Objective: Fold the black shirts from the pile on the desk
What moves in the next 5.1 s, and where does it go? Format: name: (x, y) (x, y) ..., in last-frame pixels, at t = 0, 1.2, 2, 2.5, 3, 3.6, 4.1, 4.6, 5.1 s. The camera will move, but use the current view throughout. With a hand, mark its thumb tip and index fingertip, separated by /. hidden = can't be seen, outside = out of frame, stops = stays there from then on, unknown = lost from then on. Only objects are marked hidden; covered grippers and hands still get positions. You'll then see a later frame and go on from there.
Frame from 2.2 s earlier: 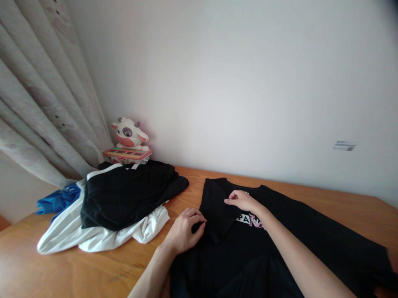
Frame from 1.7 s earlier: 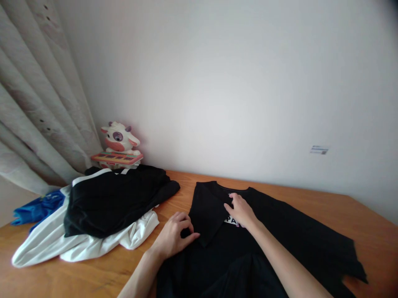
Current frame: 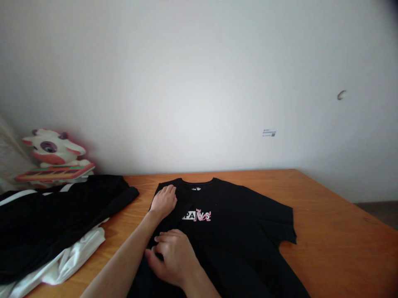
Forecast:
black T-shirt with pink and white logo: (215, 240) (213, 248) (211, 252) (211, 253) (211, 253) (204, 253) (203, 251) (202, 245) (210, 244)
left hand: (175, 194)/(176, 188) (177, 217)/(179, 210) (176, 224)/(180, 217) (175, 222)/(179, 216) (173, 219)/(177, 213) (173, 220)/(177, 214) (173, 219)/(177, 213) (188, 213)/(191, 206) (211, 223)/(216, 213)
right hand: (146, 255)/(151, 259) (200, 209)/(190, 213) (190, 209)/(183, 220) (186, 211)/(182, 220) (182, 213)/(182, 216) (178, 224)/(181, 224) (214, 225)/(211, 222) (225, 215)/(223, 212) (234, 211)/(231, 207)

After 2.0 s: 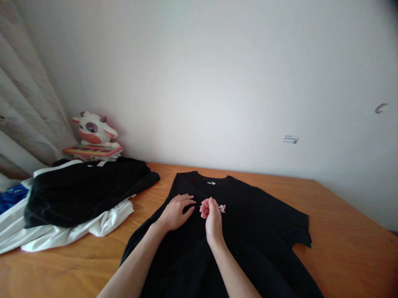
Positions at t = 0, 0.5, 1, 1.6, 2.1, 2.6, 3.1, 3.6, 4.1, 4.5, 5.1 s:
black T-shirt with pink and white logo: (224, 238) (224, 239) (224, 239) (217, 238) (216, 236) (215, 232) (223, 232) stops
left hand: (193, 208)/(196, 204) (192, 207)/(196, 203) (191, 204)/(194, 200) (191, 205)/(194, 201) (191, 204)/(193, 200) (204, 202)/(207, 196) (225, 214)/(229, 206) (226, 214)/(229, 206) unknown
right hand: (211, 196)/(202, 205) (206, 197)/(201, 205) (202, 199)/(201, 202) (196, 208)/(199, 209) (230, 214)/(227, 212) (240, 208)/(238, 205) (248, 206)/(245, 202) (287, 213)/(297, 213) (286, 214)/(296, 224) (292, 210)/(294, 206) (261, 223)/(257, 215)

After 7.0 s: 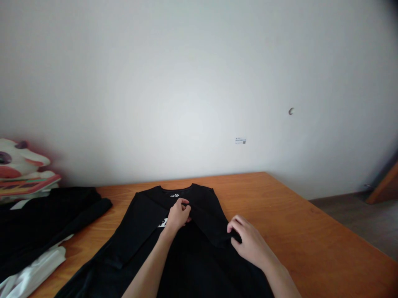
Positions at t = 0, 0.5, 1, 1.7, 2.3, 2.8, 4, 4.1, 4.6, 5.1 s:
black T-shirt with pink and white logo: (180, 248) (180, 249) (179, 256) (166, 252) (171, 250) (171, 248) (183, 249) (183, 249) stops
left hand: (190, 208)/(189, 204) (190, 209)/(190, 208) (210, 248)/(214, 230) (217, 236)/(220, 232) (222, 250)/(227, 224) (229, 258)/(235, 244) (187, 209)/(188, 207) (186, 209)/(188, 207) (184, 211)/(188, 208) (182, 211)/(188, 209)
right hand: (238, 237)/(230, 234) (230, 237)/(225, 236) (234, 236)/(228, 235) (235, 237)/(229, 232) (219, 204)/(214, 202) (199, 201)/(203, 193) (212, 189)/(209, 191) (213, 188)/(211, 189) (206, 195)/(207, 191) (193, 215)/(196, 205)

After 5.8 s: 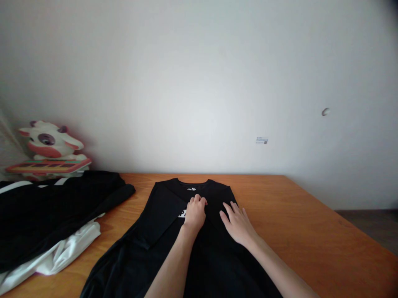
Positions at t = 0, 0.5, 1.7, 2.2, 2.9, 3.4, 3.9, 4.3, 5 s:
black T-shirt with pink and white logo: (198, 243) (198, 243) (192, 256) (192, 256) (192, 256) (192, 256) (192, 256) (190, 260) (197, 253)
left hand: (199, 207)/(206, 205) (199, 207)/(206, 205) (176, 237)/(178, 232) (141, 269)/(146, 270) (142, 260)/(140, 264) (151, 269)/(145, 266) outside/(138, 293) outside outside/(141, 269)
right hand: (221, 213)/(224, 204) (218, 198)/(223, 190) (222, 231)/(219, 221) (231, 246)/(226, 236) (232, 246)/(230, 246) (225, 242)/(228, 247) (222, 265)/(227, 256) (230, 283)/(234, 281) (233, 283)/(228, 260)

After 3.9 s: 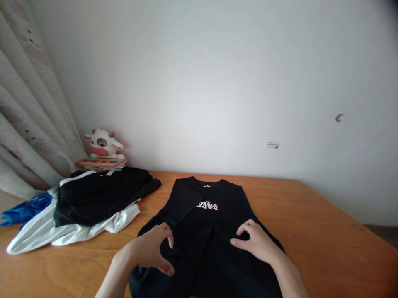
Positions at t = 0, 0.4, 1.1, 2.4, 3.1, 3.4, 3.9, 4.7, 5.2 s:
left hand: (169, 275)/(172, 248) (166, 268)/(167, 261) (163, 252)/(173, 234) (159, 213)/(163, 212) (141, 217)/(143, 229) (162, 236)/(161, 236) (141, 211)/(142, 207) (149, 205)/(142, 200) (152, 223)/(142, 232)
right hand: (233, 240)/(238, 237) (239, 251)/(242, 250) (242, 250)/(239, 239) (248, 241)/(239, 230) (268, 249)/(252, 229) (264, 228)/(256, 216) (257, 257)/(249, 242) (265, 220)/(264, 219) (263, 233)/(270, 238)

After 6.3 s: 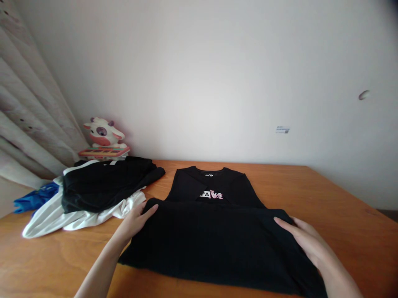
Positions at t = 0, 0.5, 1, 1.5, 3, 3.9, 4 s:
black T-shirt with pink and white logo: (213, 228) (213, 226) (214, 230) (209, 247) (209, 234) (208, 227) (208, 222)
left hand: (161, 205)/(158, 211) (153, 200)/(151, 199) (140, 251)/(140, 227) (141, 225)/(142, 219) (162, 188)/(163, 184) (155, 177)/(155, 179) (154, 171)/(154, 172)
right hand: (274, 216)/(274, 219) (278, 210)/(280, 209) (300, 271)/(290, 266) (297, 247)/(293, 255) (252, 191)/(254, 189) (264, 184)/(263, 187) (265, 178)/(264, 178)

